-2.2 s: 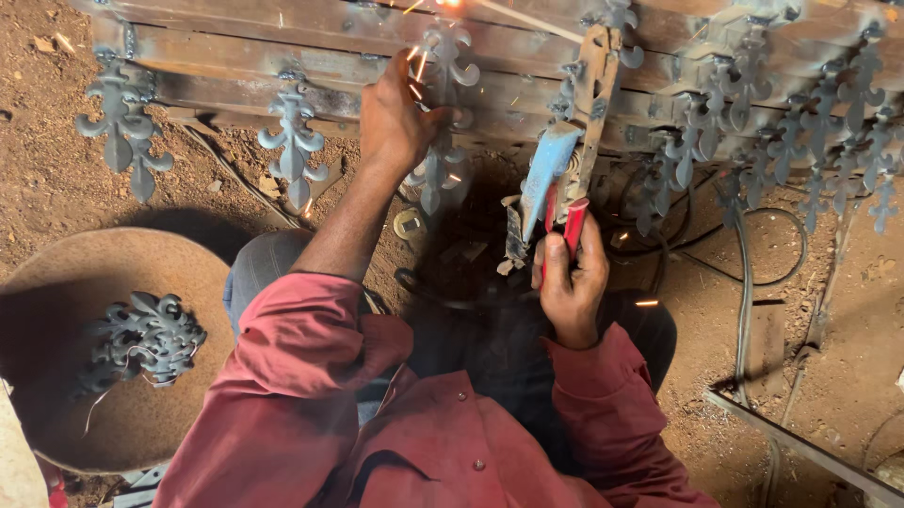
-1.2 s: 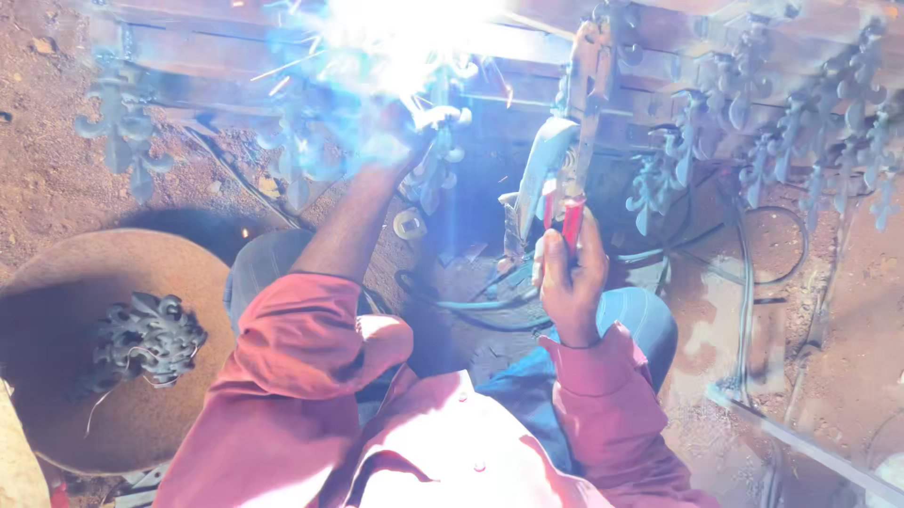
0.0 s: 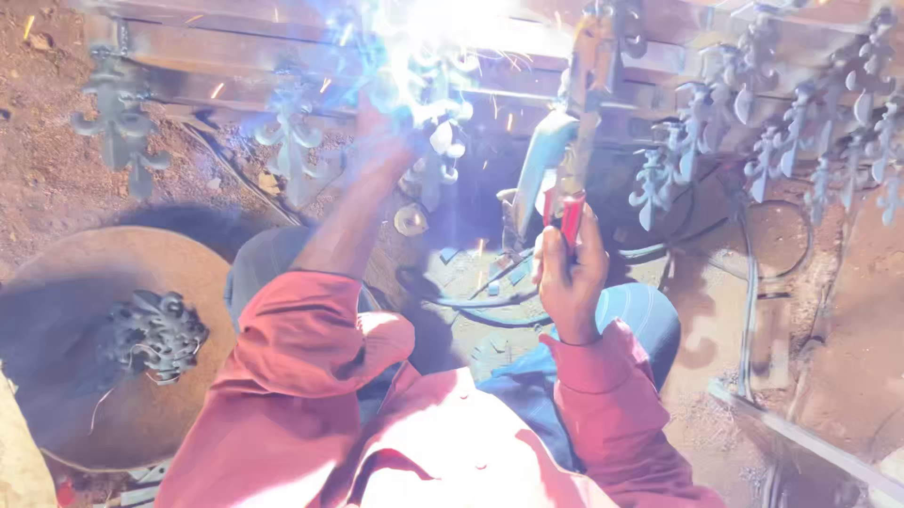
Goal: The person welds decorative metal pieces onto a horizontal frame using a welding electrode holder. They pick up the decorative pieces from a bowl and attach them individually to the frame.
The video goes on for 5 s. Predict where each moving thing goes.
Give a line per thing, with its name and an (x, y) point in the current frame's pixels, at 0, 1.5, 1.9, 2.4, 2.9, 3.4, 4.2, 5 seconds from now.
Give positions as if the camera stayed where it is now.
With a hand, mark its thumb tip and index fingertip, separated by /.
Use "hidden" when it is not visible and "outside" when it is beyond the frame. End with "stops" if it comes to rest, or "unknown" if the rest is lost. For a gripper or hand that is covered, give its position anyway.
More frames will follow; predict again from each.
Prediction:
welding electrode holder with red handle and blue lever: (568, 152) (614, 262) (611, 259) (719, 264) (696, 242) (685, 206) (628, 203) (619, 193)
grey fleur-de-lis metal ornament: hidden hidden hidden (118, 300) (336, 75) (471, 71) (481, 49) (484, 49)
left hand: (462, 106)/(427, 78) (141, 310)/(105, 322) (161, 356)/(105, 359) (145, 297)/(113, 291) (346, 127)/(300, 63) (462, 88)/(449, 77) (469, 61)/(455, 14) (467, 60)/(455, 12)
right hand: (552, 228)/(563, 192) (593, 256)/(602, 231) (603, 269)/(593, 237) (610, 306)/(643, 271) (603, 292)/(633, 262) (608, 279)/(643, 245) (596, 283)/(602, 242) (589, 275)/(602, 230)

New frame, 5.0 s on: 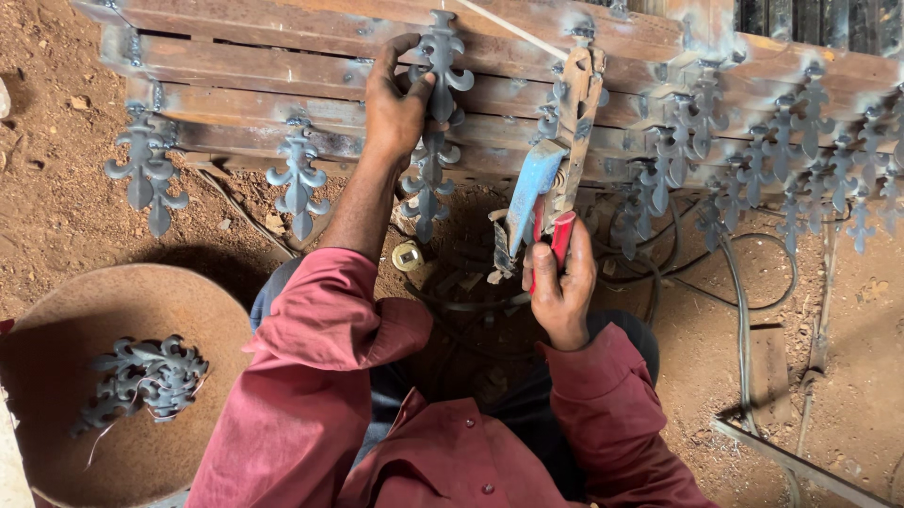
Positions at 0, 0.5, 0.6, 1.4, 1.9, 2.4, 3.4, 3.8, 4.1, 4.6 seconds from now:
welding electrode holder with red handle and blue lever: (559, 172) (549, 165) (548, 165) (551, 163) (540, 155) (538, 156) (553, 157) (541, 152) (541, 151) (556, 152)
right hand: (539, 245)/(551, 209) (533, 238)/(542, 207) (532, 237)/(541, 208) (535, 235)/(544, 205) (526, 228)/(539, 194) (526, 229)/(537, 197) (531, 229)/(547, 192) (527, 231)/(539, 197) stops

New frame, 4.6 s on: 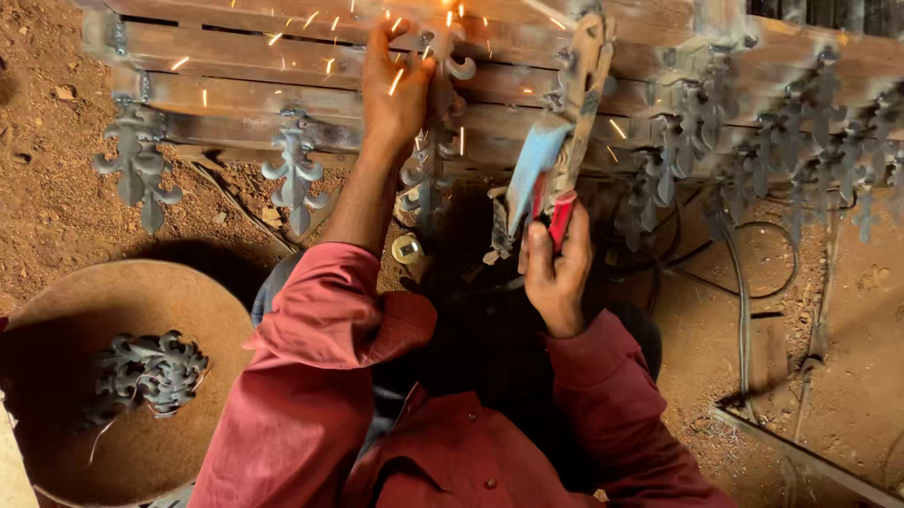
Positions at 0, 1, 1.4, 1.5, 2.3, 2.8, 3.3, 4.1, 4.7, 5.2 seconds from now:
welding electrode holder with red handle and blue lever: (562, 147) (547, 144) (546, 145) (546, 145) (551, 140) (547, 141) (546, 138) (554, 140) (551, 139) (559, 138)
left hand: (433, 66)/(410, 29) (466, 115)/(415, 57) (466, 116)/(409, 56) (465, 116)/(409, 57) (462, 109)/(408, 51) (468, 109)/(423, 67) (447, 92)/(410, 78) (456, 105)/(446, 107) (452, 103)/(437, 98) (453, 101)/(442, 105)
right hand: (535, 225)/(548, 196) (534, 221)/(533, 222) (532, 223)/(531, 220) (532, 223)/(531, 221) (531, 221)/(531, 211) (533, 219)/(533, 218) (535, 221)/(538, 210) (536, 220)/(537, 222) (533, 222)/(539, 204) (540, 219)/(540, 218)

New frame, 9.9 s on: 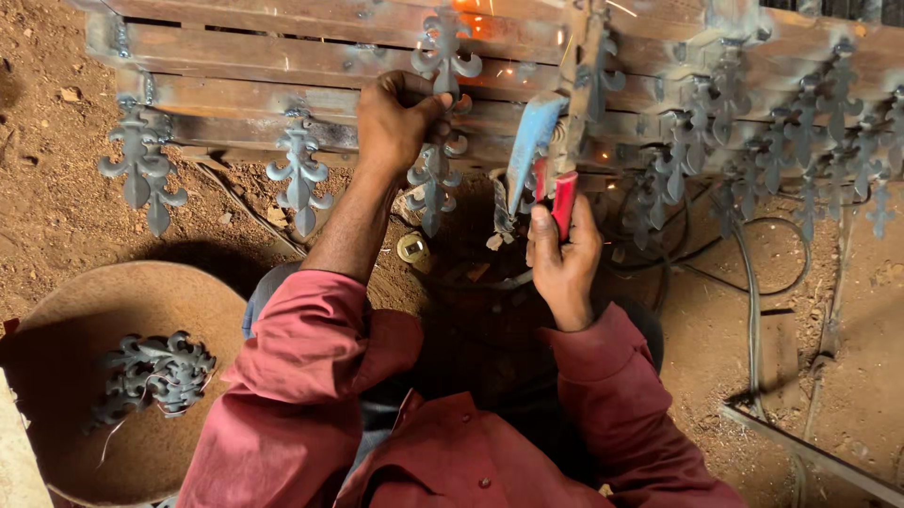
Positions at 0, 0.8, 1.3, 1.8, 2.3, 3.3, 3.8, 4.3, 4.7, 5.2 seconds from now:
welding electrode holder with red handle and blue lever: (561, 127) (549, 132) (621, 138) (605, 122) (596, 208) (662, 266) (605, 262) (564, 228) (526, 222) (480, 213)
grey fleur-de-lis metal ornament: (446, 54) (409, 63) (387, 69) (443, 81) stops
grey fleur-de-lis metal ornament: hidden hidden hidden hidden (224, 403) (216, 197) (343, 155) stops
left hand: (446, 96)/(437, 99) (441, 97)/(429, 99) (411, 88)/(395, 104) (185, 431)/(178, 437) (251, 381)/(232, 389) (231, 240)/(192, 207) (349, 192)/(319, 156) stops
right hand: (538, 211)/(541, 201) (537, 212)/(547, 190) (535, 226)/(558, 178) (549, 191)/(553, 168) (562, 237)/(594, 191) (618, 297)/(590, 280) (546, 310)/(551, 286) (540, 296)/(547, 257) (508, 291)/(520, 254) (481, 270)/(482, 239)

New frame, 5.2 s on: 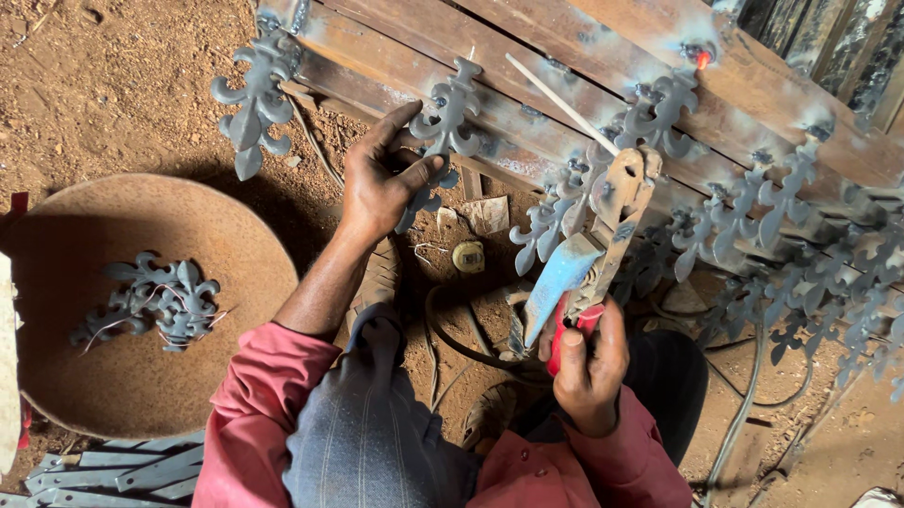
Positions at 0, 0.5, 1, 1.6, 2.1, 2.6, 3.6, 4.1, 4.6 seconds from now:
welding electrode holder with red handle and blue lever: (590, 264) (586, 258) (565, 251) (555, 239) (556, 238) (557, 237) (560, 242) (559, 238) (567, 243)
left hand: (437, 163)/(418, 104) (438, 165)/(418, 105) (439, 163)/(420, 103) (441, 167)/(420, 106) (438, 157)/(416, 125) (429, 156)/(422, 126) (435, 163)/(417, 102) stops
right hand: (571, 327)/(574, 288) (570, 327)/(573, 285) (555, 314)/(556, 276) (545, 300)/(547, 263) (547, 301)/(554, 265) stops

